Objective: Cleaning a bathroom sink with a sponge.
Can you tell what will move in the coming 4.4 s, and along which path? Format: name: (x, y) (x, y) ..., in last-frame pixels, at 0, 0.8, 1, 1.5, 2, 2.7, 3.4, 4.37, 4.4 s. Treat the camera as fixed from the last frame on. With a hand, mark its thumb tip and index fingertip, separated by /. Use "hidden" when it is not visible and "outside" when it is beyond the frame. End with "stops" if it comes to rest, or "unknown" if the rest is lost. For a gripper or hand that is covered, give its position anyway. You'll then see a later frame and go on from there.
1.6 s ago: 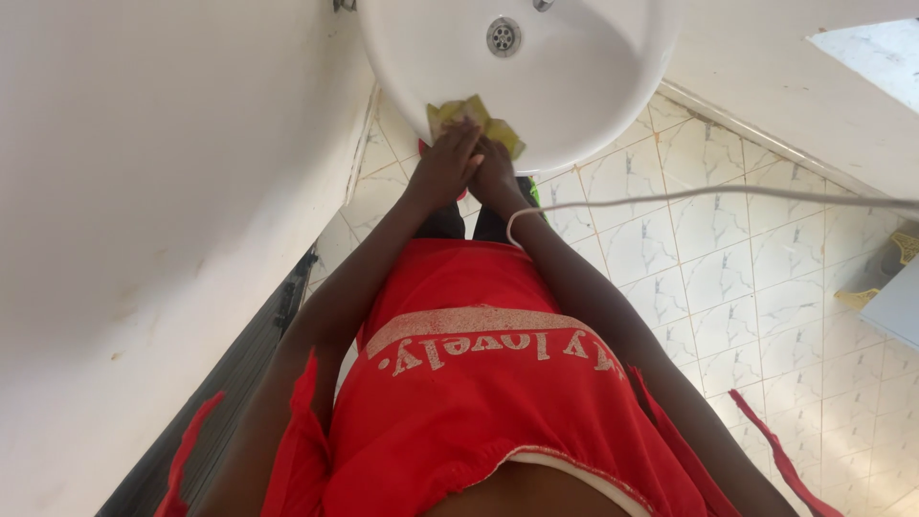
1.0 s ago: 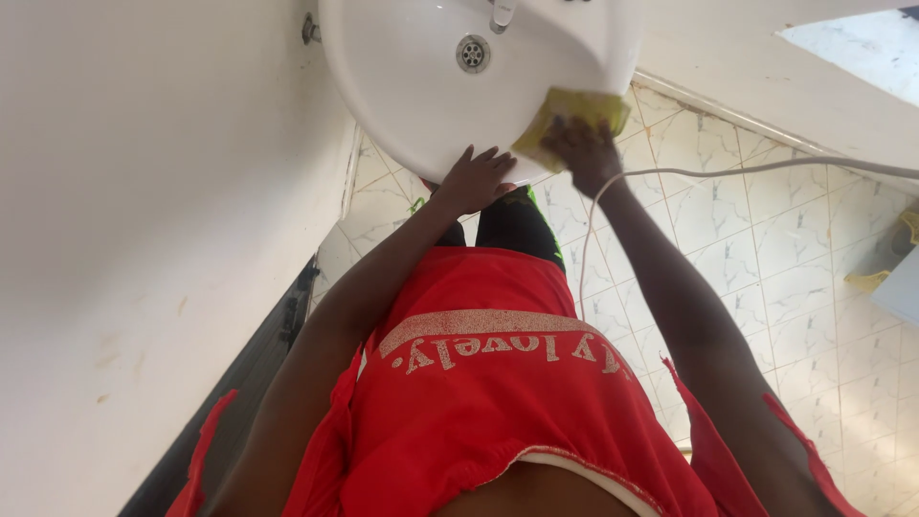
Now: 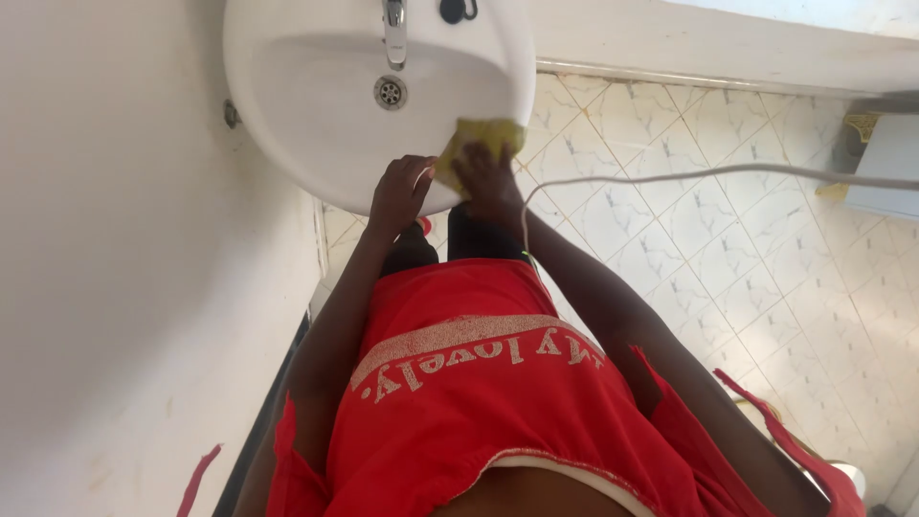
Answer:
yellow floral cleaning cloth: (478, 149) (420, 162) (448, 171) (468, 168) (458, 151) (396, 73) (435, 4) (461, 94) (462, 94)
left hand: (429, 173)/(433, 159) (432, 185)/(428, 166) (450, 194)/(447, 172) (459, 183)/(454, 174) (458, 172)/(453, 150) (413, 124)/(399, 99) (377, 122)/(360, 98) (386, 84)/(419, 84) (387, 84)/(425, 84)
right hand: (465, 200)/(454, 160) (423, 210)/(424, 183) (435, 220)/(434, 191) (458, 208)/(449, 182) (450, 194)/(443, 168) (395, 110)/(395, 55) (424, 32)/outside (491, 74)/(453, 78) (493, 76)/(458, 80)

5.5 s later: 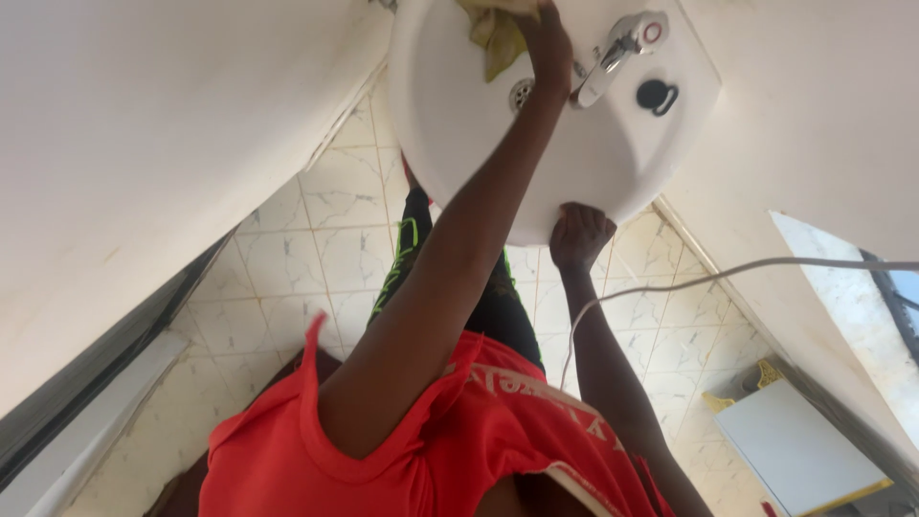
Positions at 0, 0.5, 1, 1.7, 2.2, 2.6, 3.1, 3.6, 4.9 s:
yellow floral cleaning cloth: (497, 29) (526, 17) (563, 1) (580, 3) (570, 20) (505, 10) outside (399, 111) (461, 157)
right hand: (562, 214)/(562, 208) (559, 211)/(565, 190) (554, 129)/(560, 84) (554, 140)/(556, 88) (551, 133)/(555, 79) (547, 136)/(557, 83) (538, 136)/(554, 78) (532, 144)/(554, 82) (475, 156)/(465, 143)

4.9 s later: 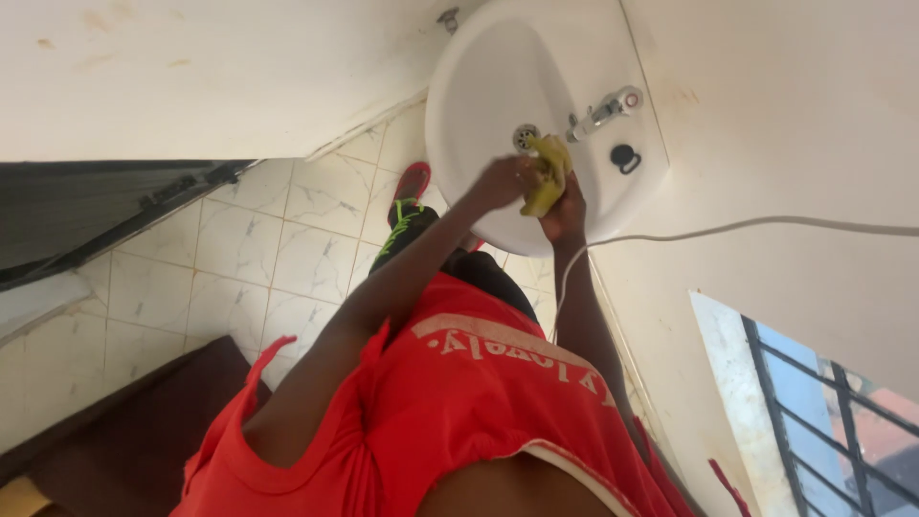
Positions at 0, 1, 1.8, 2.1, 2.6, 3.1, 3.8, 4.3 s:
yellow floral cleaning cloth: (547, 174) (520, 153) (519, 151) (521, 158) (526, 162) (530, 166) (530, 169) hidden
left hand: (535, 180)/(532, 170) (590, 109)/(596, 97) (530, 154)/(518, 155) (552, 138)/(549, 154) (541, 158)/(539, 163) (512, 139)/(519, 139) (555, 147)/(552, 155) (546, 168)/(551, 173)
right hand: (562, 175)/(552, 163) (534, 155)/(538, 154) (527, 152)/(535, 146) (525, 161)/(538, 146) (544, 163)/(541, 169) (557, 182)/(549, 181) (547, 169)/(543, 161) (558, 168)/(552, 180)

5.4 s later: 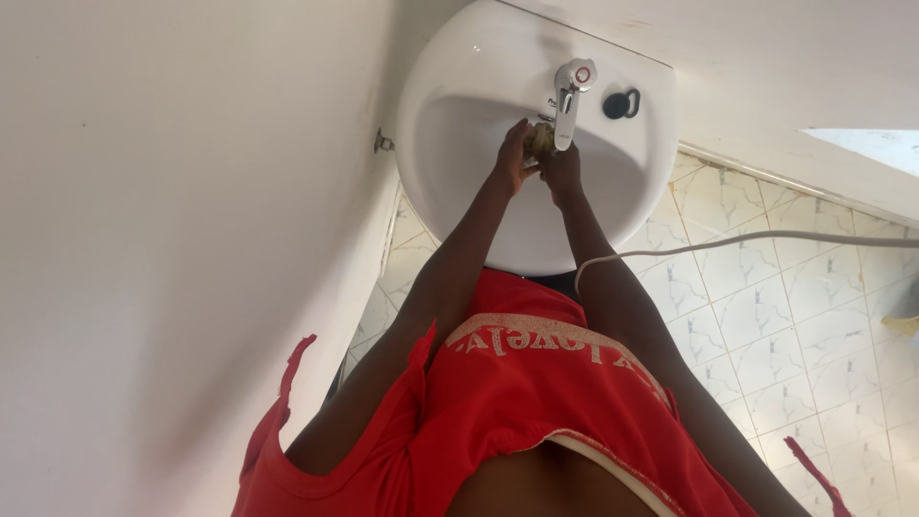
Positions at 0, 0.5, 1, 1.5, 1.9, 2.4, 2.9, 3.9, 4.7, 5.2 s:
yellow floral cleaning cloth: (538, 142) (532, 163) (538, 170) (535, 186) (540, 181) (545, 174) (551, 167) (555, 164) (550, 168) (549, 184)
chrome tap knob with red ring: (580, 73) (580, 73) (580, 73) (580, 73) (580, 73) (580, 73) (580, 73) (572, 70) (572, 69) (566, 31)
left hand: (527, 125)/(527, 119) (521, 136)/(527, 140) (529, 148)/(547, 152) (551, 185)/(546, 188) (553, 179)/(549, 184) (550, 181)/(541, 182) (552, 173)/(546, 142) (589, 82)/(564, 56) (574, 87)/(577, 85) (515, 155)/(496, 141)
right hand: (539, 148)/(543, 140) (522, 180)/(548, 145) (559, 144)/(548, 143) (528, 149)/(520, 159) (516, 156)/(532, 163) (537, 136)/(549, 133) (557, 143)/(542, 142) (565, 142)/(549, 147) (565, 146)/(548, 143) (543, 177)/(543, 174)

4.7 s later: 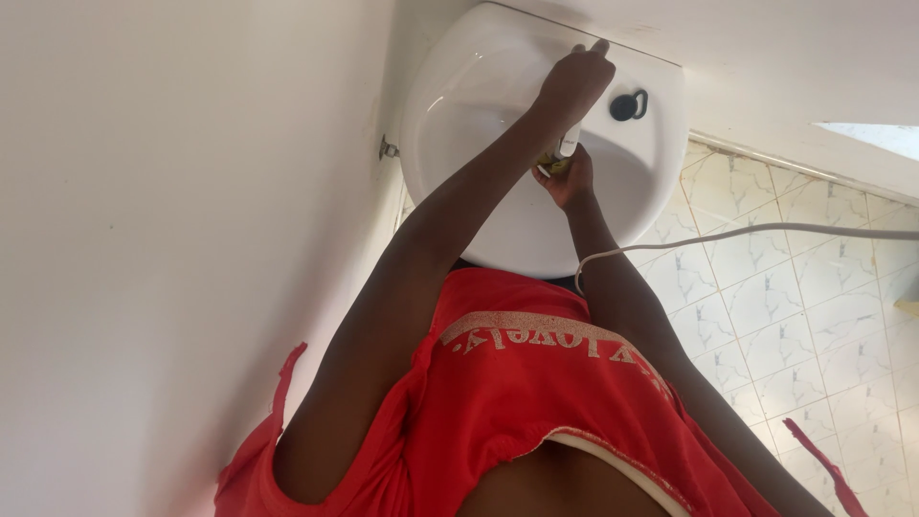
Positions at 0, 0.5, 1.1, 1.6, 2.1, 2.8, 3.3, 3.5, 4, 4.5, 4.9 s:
yellow floral cleaning cloth: (554, 164) (553, 181) (555, 174) hidden hidden (569, 139) hidden hidden hidden hidden hidden
chrome tap knob with red ring: (587, 69) (587, 31) stops
left hand: (584, 81)/(586, 78) (519, 150)/(499, 133) (555, 207)/(570, 193) (557, 202)/(555, 194) (569, 177)/(557, 173) (567, 165)/(563, 156) (598, 204)/(589, 201) (595, 186)/(584, 181) (587, 169)/(578, 170) (579, 164)/(572, 162) (577, 159)/(567, 157)
right hand: (571, 142)/(553, 137) (547, 173)/(546, 170) (540, 180)/(534, 156) (518, 173)/(536, 172) (558, 132)/(566, 151) (599, 87)/(578, 91) (556, 144)/(562, 157) (563, 123)/(570, 141) (584, 108)/(584, 131) (594, 106)/(592, 134) (606, 106)/(597, 132)

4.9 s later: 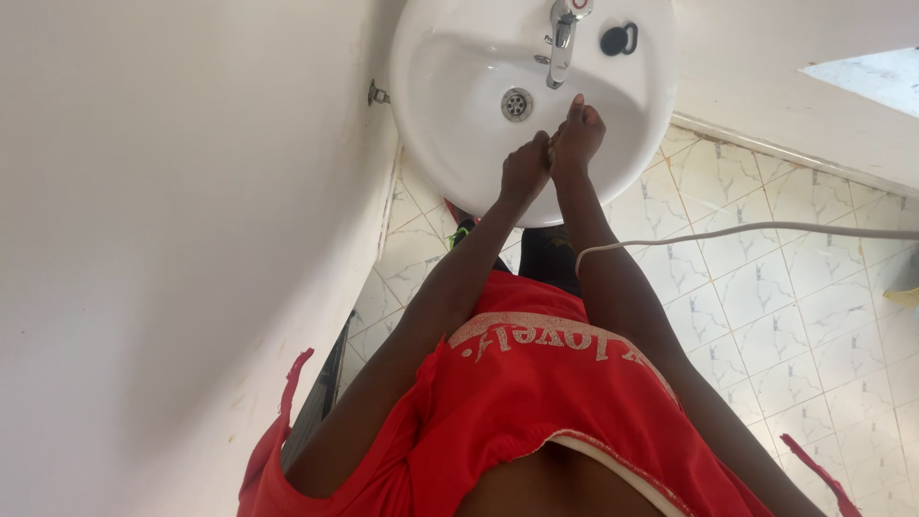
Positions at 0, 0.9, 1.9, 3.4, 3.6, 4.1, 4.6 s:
yellow floral cleaning cloth: hidden (506, 139) (516, 145) (500, 177) (501, 154) (457, 75) (464, 57)
left hand: (552, 149)/(542, 147) (510, 153)/(492, 113) (481, 136)/(474, 112) (486, 194)/(491, 184) (487, 192)/(490, 175) (473, 147)/(461, 115) (469, 139)/(444, 105)
right hand: (579, 94)/(570, 122) (496, 156)/(504, 135) (549, 153)/(552, 147) (509, 176)/(511, 165) (503, 180)/(498, 170) (455, 121)/(443, 79) (457, 81)/(455, 44)

